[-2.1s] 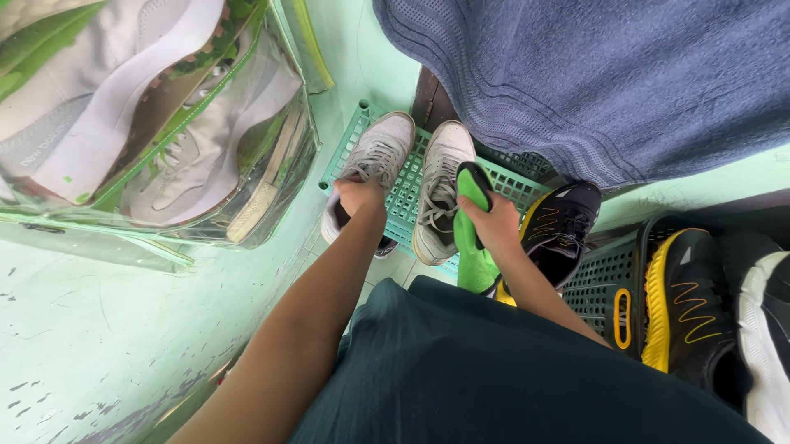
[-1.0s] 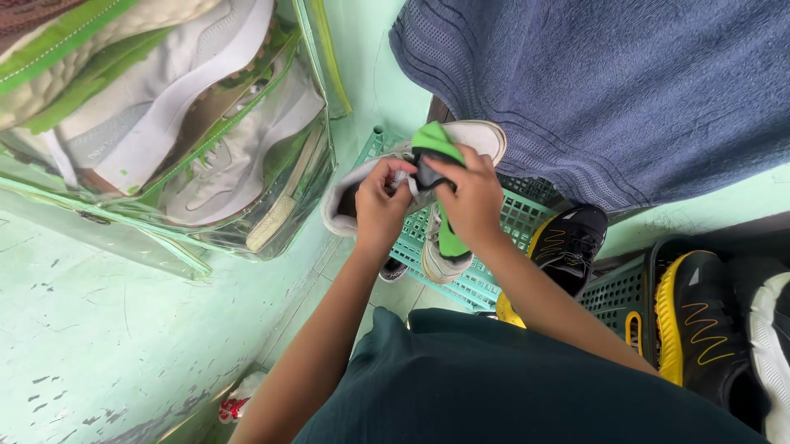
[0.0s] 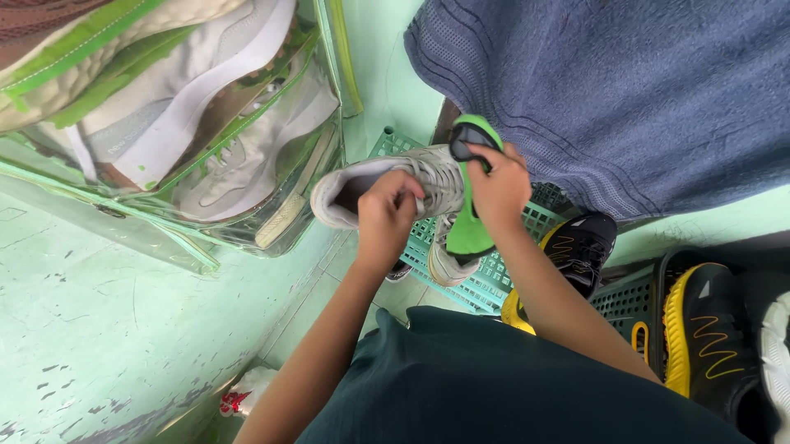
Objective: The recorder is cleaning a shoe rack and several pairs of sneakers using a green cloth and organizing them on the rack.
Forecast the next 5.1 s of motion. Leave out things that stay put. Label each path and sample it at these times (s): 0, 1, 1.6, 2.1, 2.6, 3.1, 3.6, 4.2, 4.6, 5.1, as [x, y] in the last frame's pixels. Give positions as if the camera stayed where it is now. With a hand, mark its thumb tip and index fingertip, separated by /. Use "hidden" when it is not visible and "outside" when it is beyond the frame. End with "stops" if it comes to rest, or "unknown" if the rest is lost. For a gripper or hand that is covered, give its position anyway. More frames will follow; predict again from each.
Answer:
white sneaker: [407, 179] [424, 172] [426, 161] [418, 163] [416, 160] [431, 165] [383, 155] [400, 155] [398, 156] [414, 181]
green cloth with dark trim: [472, 179] [458, 160] [478, 157] [492, 168] [498, 194] [517, 200] [446, 182] [452, 172] [439, 143] [522, 204]
left hand: [412, 197]/[418, 197] [388, 157]/[386, 153] [413, 162]/[407, 153] [410, 181]/[413, 182] [405, 174]/[398, 161] [388, 154]/[393, 168] [413, 167]/[412, 184] [434, 182]/[414, 195] [434, 185]/[419, 191] [382, 161]/[387, 172]
right hand: [474, 163]/[471, 148] [465, 189]/[452, 154] [476, 185]/[471, 148] [489, 167]/[487, 140] [501, 166]/[512, 154] [521, 174]/[537, 158] [439, 182]/[432, 155] [436, 149]/[438, 122] [426, 155]/[414, 127] [518, 166]/[531, 158]

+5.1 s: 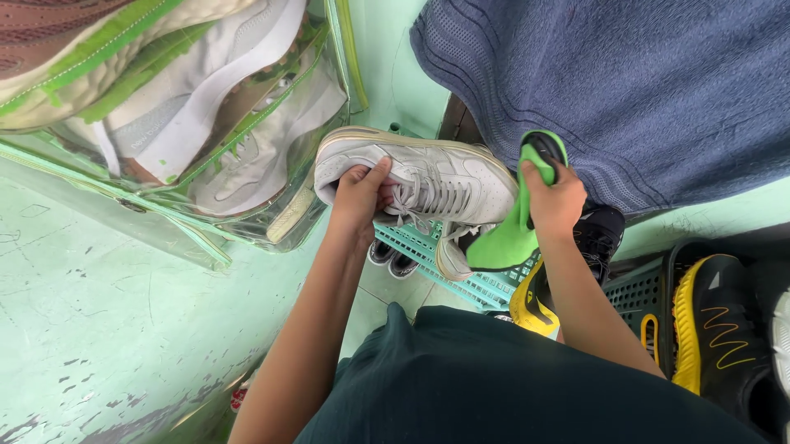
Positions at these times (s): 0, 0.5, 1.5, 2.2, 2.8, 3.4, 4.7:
white sneaker: [416, 180] [461, 157] [415, 140] [429, 148] [433, 167] [412, 194] [432, 206]
green cloth with dark trim: [525, 203] [507, 201] [452, 188] [466, 198] [487, 287] [530, 334] [572, 291]
left hand: [385, 160]/[390, 171] [382, 167]/[403, 170] [382, 150]/[390, 143] [392, 153]/[402, 147] [410, 161]/[420, 162] [404, 188]/[407, 187] [458, 233]/[458, 234]
right hand: [521, 166]/[534, 158] [527, 156]/[531, 145] [449, 202]/[445, 174] [456, 209]/[457, 181] [481, 265]/[489, 250] [542, 306]/[542, 298] [544, 307]/[565, 274]

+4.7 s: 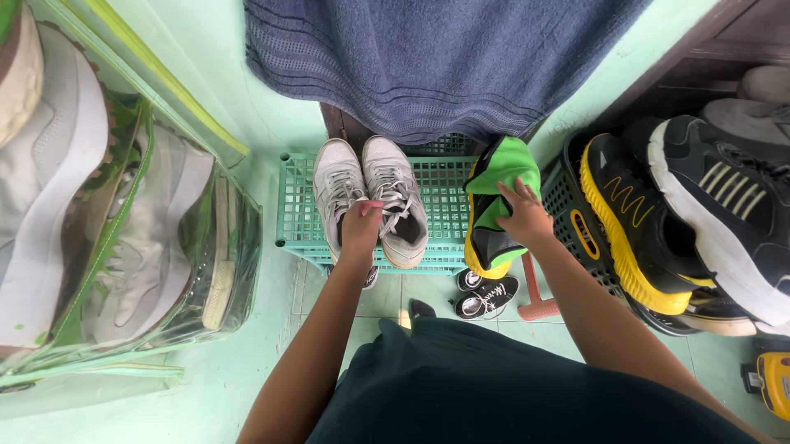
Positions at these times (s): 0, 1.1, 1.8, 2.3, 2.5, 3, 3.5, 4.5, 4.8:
white sneaker: [342, 197] [362, 208] [368, 209] [370, 280] [389, 307] [412, 347] [399, 320] [410, 289] [409, 287]
white sneaker: [395, 201] [410, 200] [413, 198] [415, 253] [433, 280] [452, 337] [427, 316] [432, 295] [431, 294]
left hand: [379, 206]/[382, 206] [356, 248]/[340, 231] [366, 247]/[348, 238] [372, 314]/[353, 296] [385, 341]/[369, 326] [400, 369]/[396, 361] [387, 336]/[380, 324] [400, 304]/[396, 293] [400, 301]/[398, 294]
right hand: [496, 223]/[497, 182] [391, 246]/[404, 238] [389, 241]/[408, 237] [405, 298]/[421, 286] [433, 337]/[444, 318] [476, 379]/[432, 356] [442, 348]/[415, 340] [441, 319]/[421, 312] [440, 315]/[420, 309]

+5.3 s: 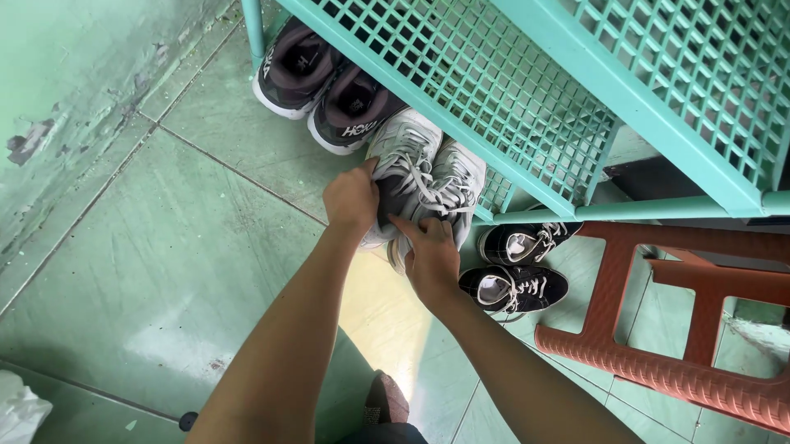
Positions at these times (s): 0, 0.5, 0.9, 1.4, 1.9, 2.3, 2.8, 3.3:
white sneaker: [397, 173] [390, 176] [400, 167] [410, 149] [407, 147] [409, 141] [409, 130] [409, 130]
white sneaker: [447, 197] [445, 196] [447, 192] [448, 189] [456, 180] [458, 176] [459, 159] [459, 159]
left hand: [369, 184]/[376, 159] [362, 229]/[355, 210] [376, 227]/[359, 203] [391, 215]/[381, 179] [392, 231]/[384, 182] [401, 228]/[390, 183] [395, 210]/[394, 190] outside
right hand: [417, 252]/[391, 218] [414, 244]/[392, 224] [418, 240]/[402, 217] [430, 218]/[475, 202] [436, 224]/[477, 197] [429, 240]/[471, 199] [436, 232]/[450, 211] [758, 60]/[694, 53]

